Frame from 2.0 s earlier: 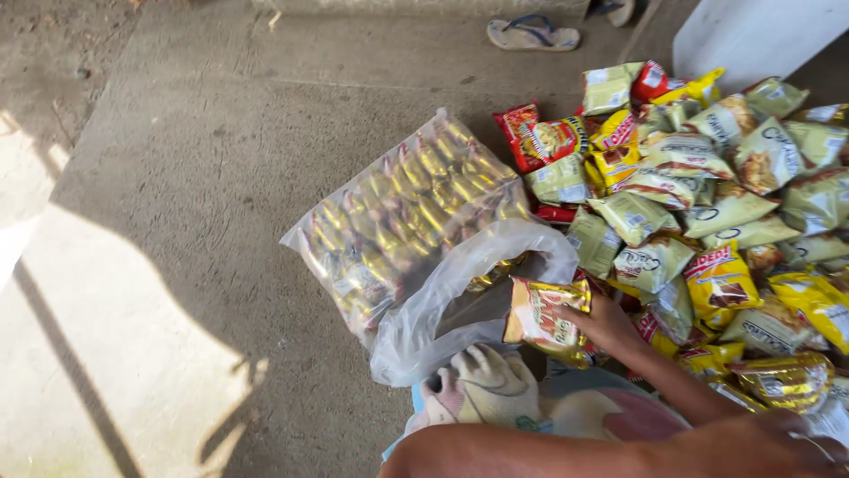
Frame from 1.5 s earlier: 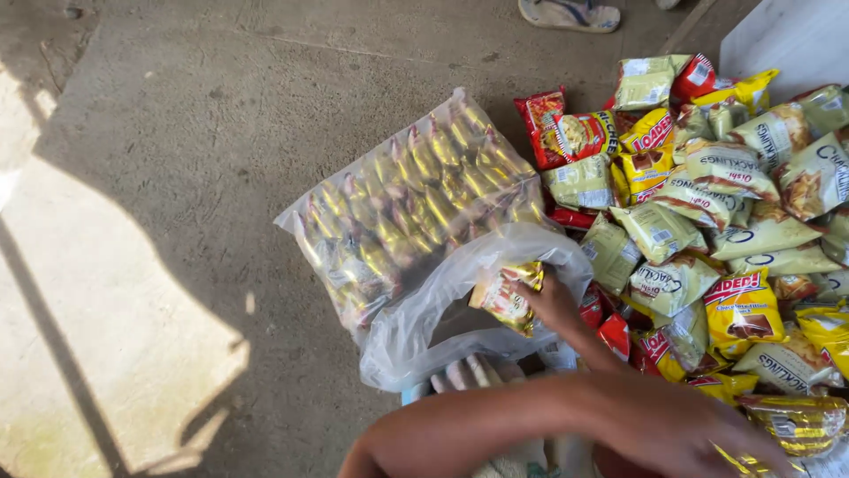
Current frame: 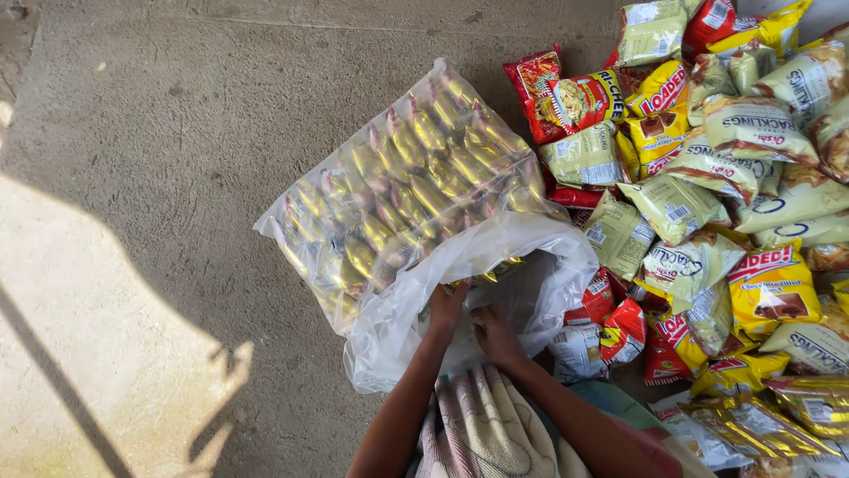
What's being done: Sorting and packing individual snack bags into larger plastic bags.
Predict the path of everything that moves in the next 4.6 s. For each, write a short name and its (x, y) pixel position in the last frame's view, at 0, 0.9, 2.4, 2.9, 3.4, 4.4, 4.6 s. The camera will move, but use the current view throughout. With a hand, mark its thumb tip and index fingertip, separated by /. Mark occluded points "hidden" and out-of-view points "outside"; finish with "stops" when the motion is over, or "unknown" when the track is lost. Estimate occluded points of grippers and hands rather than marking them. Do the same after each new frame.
gold Patata snack bag: (464, 287) (447, 302) stops
gold Patata snack bag: (749, 428) (749, 428) (749, 428) (749, 428) (749, 428) (806, 444) outside
left hand: (467, 280)/(456, 271) outside outside unknown
right hand: (474, 327)/(473, 313) outside outside outside/(731, 463) outside (823, 470)/(839, 447) outside

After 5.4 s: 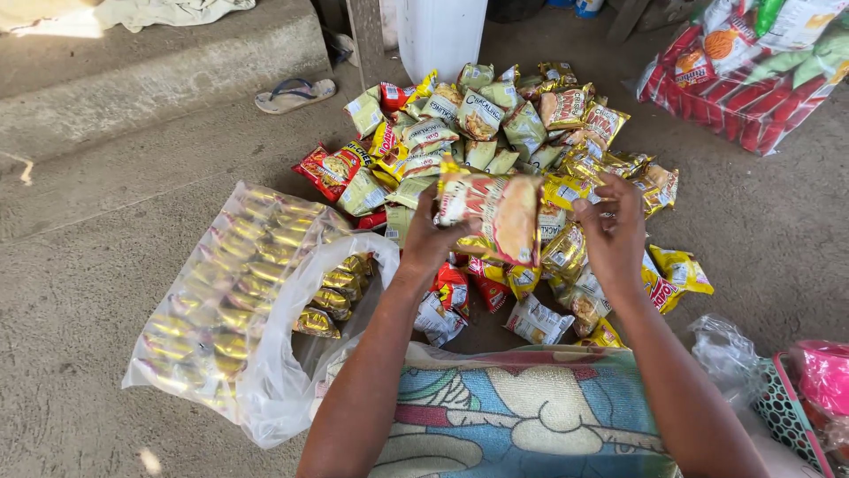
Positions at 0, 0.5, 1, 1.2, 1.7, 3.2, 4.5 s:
gold Patata snack bag: (487, 216) (508, 231) (501, 244) (498, 245) (502, 245) (511, 222) (518, 206)
left hand: (476, 224)/(450, 185) (479, 210)/(465, 192) (454, 198)/(454, 207) (444, 196)/(441, 208) (438, 193)/(443, 208) (459, 199)/(460, 197) (467, 199)/(460, 206)
right hand: (576, 201)/(594, 184) (567, 202)/(564, 197) (563, 204)/(559, 219) (557, 201)/(553, 219) (570, 202)/(563, 220) (579, 188)/(567, 199) (599, 194)/(591, 206)

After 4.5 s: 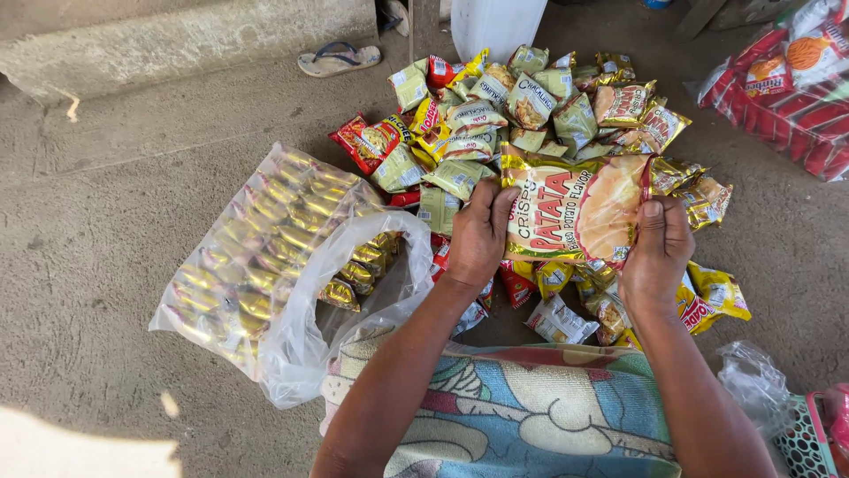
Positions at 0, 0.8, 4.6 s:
left hand: (511, 192)/(501, 198) (494, 187)/(485, 196) unknown
right hand: (653, 203)/(642, 214) (633, 206)/(627, 207) (335, 328)/(320, 320)

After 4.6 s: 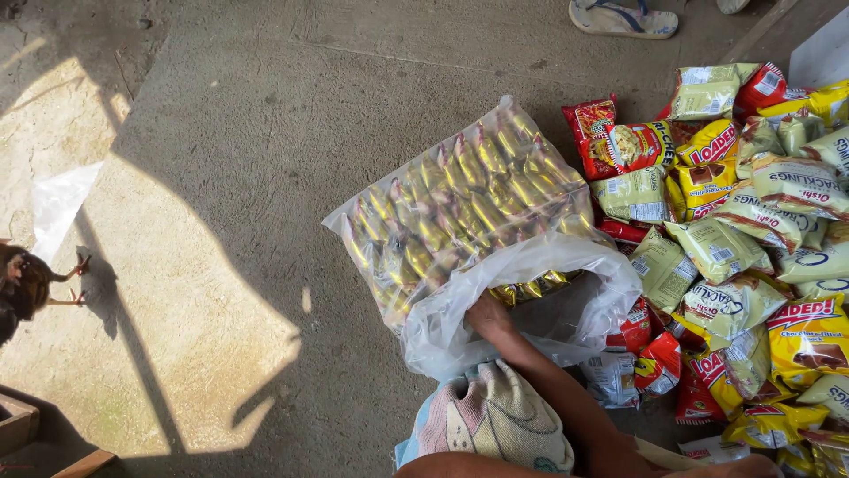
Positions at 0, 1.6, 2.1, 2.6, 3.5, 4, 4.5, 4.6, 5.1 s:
right hand: (469, 310)/(459, 294) (468, 322)/(463, 312) (483, 372)/(474, 355) outside/(654, 455) outside outside outside outside outside

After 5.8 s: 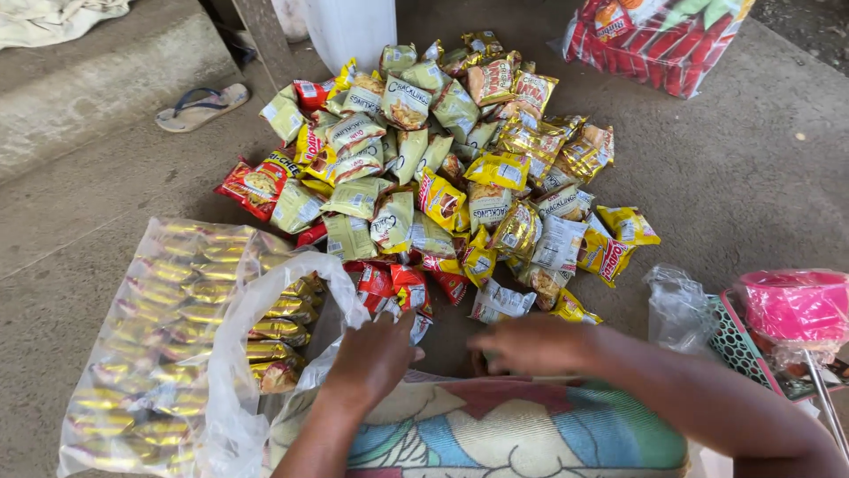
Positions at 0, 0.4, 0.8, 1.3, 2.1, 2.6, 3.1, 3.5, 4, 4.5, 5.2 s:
gold Patata snack bag: (517, 230) (517, 230) (520, 218) (472, 234) (432, 280) (420, 289) (447, 263) (432, 276) (427, 289) (420, 302) (417, 295)
left hand: (423, 350)/(415, 307) (418, 377)/(412, 324) (429, 382)/(424, 327) (409, 280)/(384, 239) (394, 245)/(384, 237) (358, 240)/(363, 253) (372, 244)/(386, 241) (363, 253)/(369, 261) (355, 272)/(348, 271) (345, 246)/(356, 242) (344, 256)/(355, 247)
right hand: (492, 373)/(472, 342) (516, 260)/(517, 212) (517, 250)/(502, 218) (460, 270)/(459, 199) (480, 230)/(465, 231) (463, 235)/(456, 219) (486, 207)/(484, 214) (475, 217)/(474, 217) (469, 214)/(468, 213) (449, 245)/(453, 235) (457, 246)/(459, 261)

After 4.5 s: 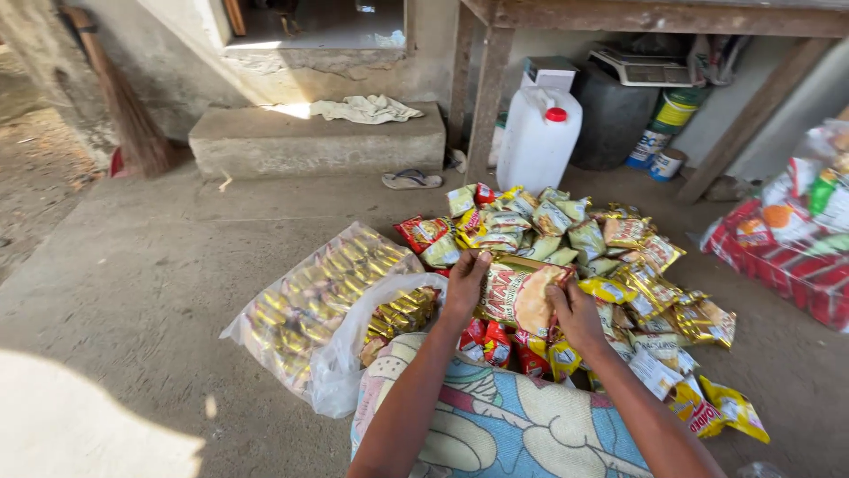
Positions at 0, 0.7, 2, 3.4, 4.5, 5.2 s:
gold Patata snack bag: (521, 295) (517, 293) (524, 260) (529, 293) (501, 304) (513, 303)
left hand: (486, 254)/(491, 258) (481, 261)/(488, 263) (474, 260)/(475, 268) (514, 293)/(511, 268) (471, 255)/(478, 260) (483, 255)/(489, 260)
right hand: (551, 285)/(555, 286) (556, 292)/(552, 309) (546, 308)/(549, 314) (570, 291)/(566, 309) (534, 313)/(535, 326) (545, 313)/(548, 327)

